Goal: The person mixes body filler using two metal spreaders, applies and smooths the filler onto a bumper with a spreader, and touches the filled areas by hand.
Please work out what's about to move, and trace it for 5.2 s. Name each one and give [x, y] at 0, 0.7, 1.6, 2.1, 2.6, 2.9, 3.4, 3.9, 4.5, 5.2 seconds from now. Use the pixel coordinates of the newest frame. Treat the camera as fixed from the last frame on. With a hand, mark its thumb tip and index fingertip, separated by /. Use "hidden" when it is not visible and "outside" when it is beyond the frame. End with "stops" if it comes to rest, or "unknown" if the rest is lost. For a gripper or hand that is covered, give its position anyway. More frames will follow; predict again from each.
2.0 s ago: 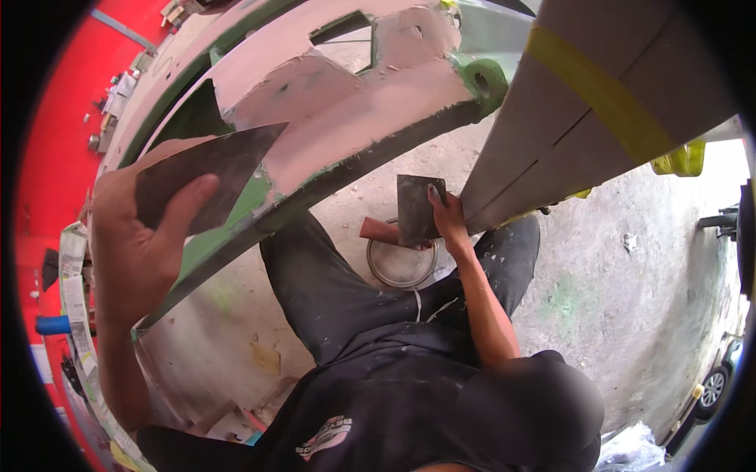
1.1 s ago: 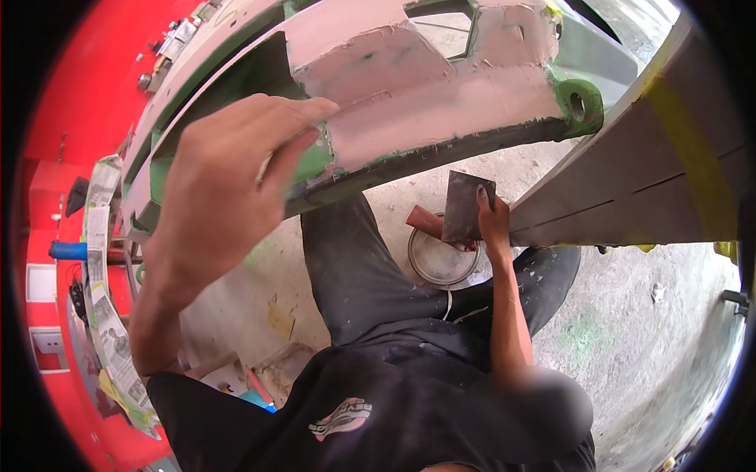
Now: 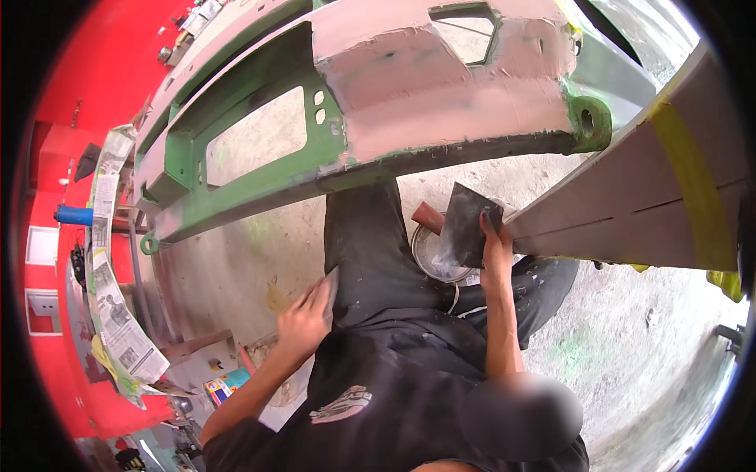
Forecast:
wide metal spreader: [327, 290] [392, 146] [394, 151] [401, 148] [416, 144] [425, 134] [444, 127] [459, 112] [477, 108] [494, 102]
dark stained metal spreader: [471, 225] [472, 211] stops
left hand: [316, 310]/[322, 292] [368, 161]/[389, 122] [370, 166]/[387, 125] [379, 163]/[394, 124] [390, 158]/[409, 122] [399, 146]/[418, 111] [415, 140]/[440, 109] [428, 128]/[454, 100] [440, 130]/[469, 101] [465, 120]/[485, 96]
right hand: [484, 214]/[476, 211] [485, 197]/[478, 201] [481, 198]/[476, 204] [481, 197]/[476, 203] [483, 197]/[477, 202] [483, 195]/[478, 200] stops

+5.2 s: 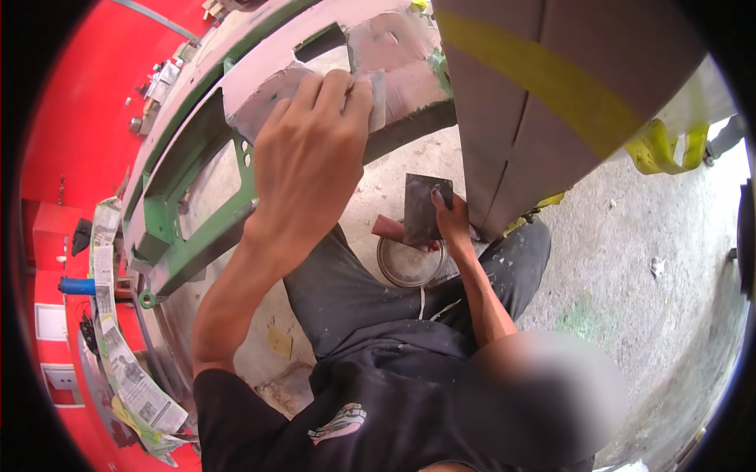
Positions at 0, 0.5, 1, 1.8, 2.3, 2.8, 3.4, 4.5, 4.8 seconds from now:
wide metal spreader: [370, 101] [382, 107] [434, 109] [306, 255] [203, 216] [219, 133] [259, 111] [259, 108] [281, 94]
dark stained metal spreader: [428, 209] [430, 209] [431, 215] [436, 213] [447, 205] stops
left hand: [349, 127]/[360, 100] [358, 123]/[364, 108] [386, 132]/[410, 114] [309, 277]/[312, 254] [187, 197]/[194, 182] [205, 142]/[214, 122] [253, 130]/[264, 104] [253, 123]/[280, 88] [271, 116]/[296, 83]
right hand: [434, 191]/[433, 195] [434, 191]/[432, 197] [436, 192]/[435, 197] [442, 195]/[443, 200] [453, 193]/[454, 197] [452, 191]/[453, 194] [453, 192]/[450, 195] [446, 192]/[446, 199] [447, 193]/[446, 200]

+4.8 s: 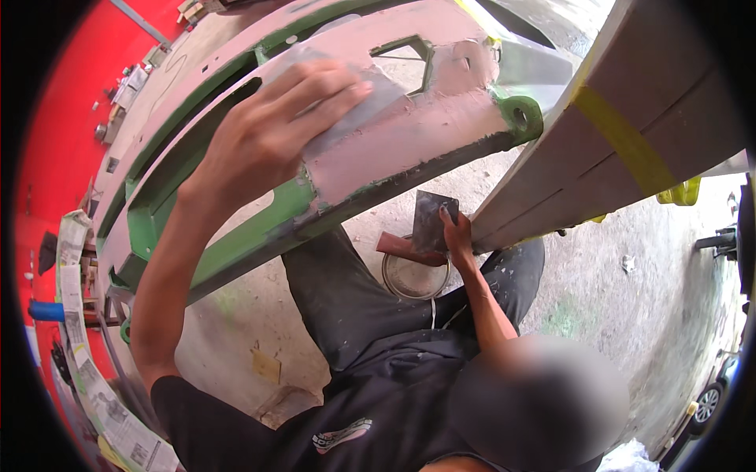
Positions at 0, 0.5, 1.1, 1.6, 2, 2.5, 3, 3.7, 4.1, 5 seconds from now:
wide metal spreader: [337, 100] [325, 107] [299, 121] [255, 157] [239, 138] [255, 121] [280, 105] [297, 97] [302, 99] [312, 38]
left hand: [316, 124]/[362, 92] [307, 131]/[349, 99] [283, 141]/[318, 109] [266, 180]/[294, 149] [259, 168]/[288, 139] [276, 153]/[310, 127] [289, 137]/[328, 111] [305, 132]/[346, 105] [313, 128]/[353, 101] [297, 62]/[361, 15]

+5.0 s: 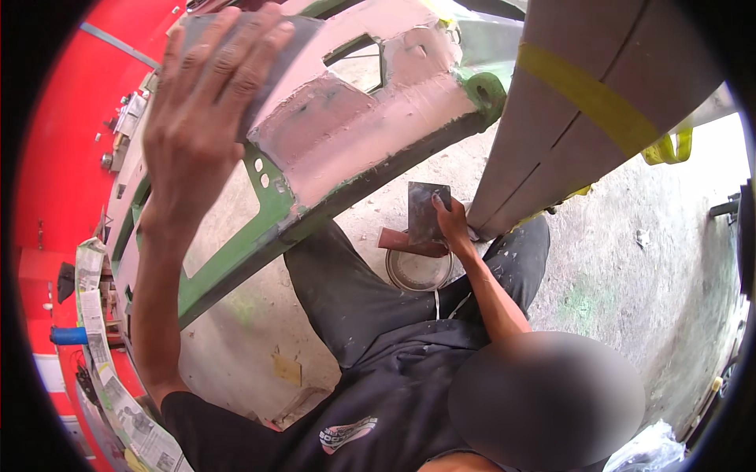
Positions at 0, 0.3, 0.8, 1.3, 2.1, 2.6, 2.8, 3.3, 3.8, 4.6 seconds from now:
wide metal spreader: [254, 61] [321, 63] [339, 63] [353, 50] [381, 51] [381, 54] [388, 46] [396, 33] hidden hidden
dark stained metal spreader: [429, 212] [424, 214] [424, 212] [424, 213] [422, 214] [425, 214] [425, 212] [426, 213] [430, 211] [437, 228]
left hand: [248, 85]/[291, 30] [331, 103]/[373, 64] [335, 85]/[371, 48] [354, 83]/[396, 46] [352, 63]/[407, 31] [341, 61]/[409, 33] [349, 56]/[417, 27] [345, 46]/[420, 19] [291, 52]/outside [326, 317]/[307, 289]
right hand: [433, 197]/[432, 203] [430, 198]/[429, 203] [430, 196]/[428, 204] [429, 197]/[428, 204] [429, 198]/[428, 204] [430, 198]/[430, 203] [430, 197]/[429, 202] [430, 198]/[430, 203] [435, 196]/[435, 200] [446, 213]/[443, 216]

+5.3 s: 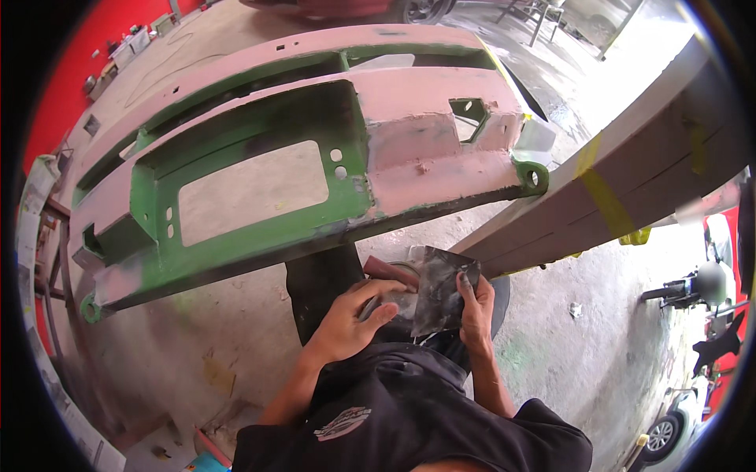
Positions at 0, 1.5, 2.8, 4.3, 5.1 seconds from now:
wide metal spreader: [396, 301] [428, 278] [411, 266] [325, 360] [319, 351]
dark stained metal spreader: [444, 293] [426, 298] [418, 290] [350, 325] [354, 321]
yellow masking tape strip: [502, 73] [511, 79] [455, 32] [473, 290] [545, 259]
left hand: [400, 313]/[400, 291] [423, 299]/[416, 300] [409, 290]/[405, 291] [333, 330]/[314, 315] [76, 261]/[72, 253]
right hand: [461, 275]/[452, 274] [531, 121]/[543, 99] [499, 32]/[511, 31] [495, 281]/[498, 290] [568, 252]/[572, 257]

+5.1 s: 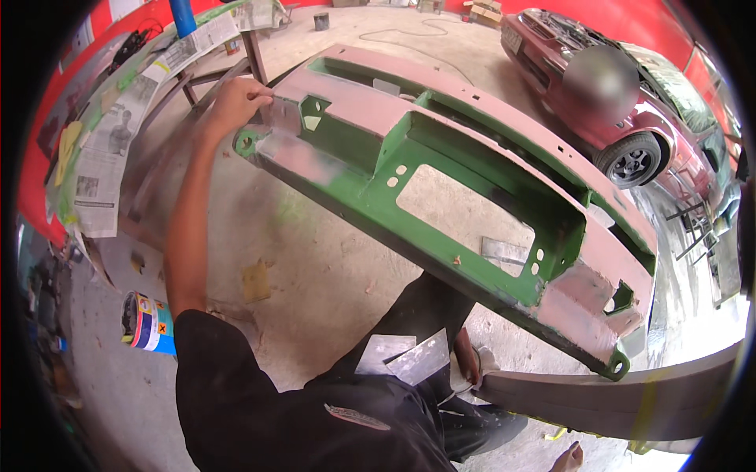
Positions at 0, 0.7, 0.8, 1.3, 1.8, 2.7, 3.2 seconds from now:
yellow masking tape strip: [556, 434] [553, 437] [551, 436] [565, 438] [523, 428] hidden hidden
yellow masking tape strip: [287, 74] [312, 30] [317, 5] [422, 164] [526, 426] [455, 467] hidden
left hand: [268, 100]/[270, 91] [293, 1]/outside outside outside [517, 421]/[529, 413] [516, 372]/[534, 365] [552, 378]/[584, 338]
right hand: [575, 442]/[573, 448] [584, 437]/[579, 446] [582, 438]/[577, 446] outside [546, 430]/[532, 417] [471, 470]/[486, 463] [480, 455]/[484, 454]

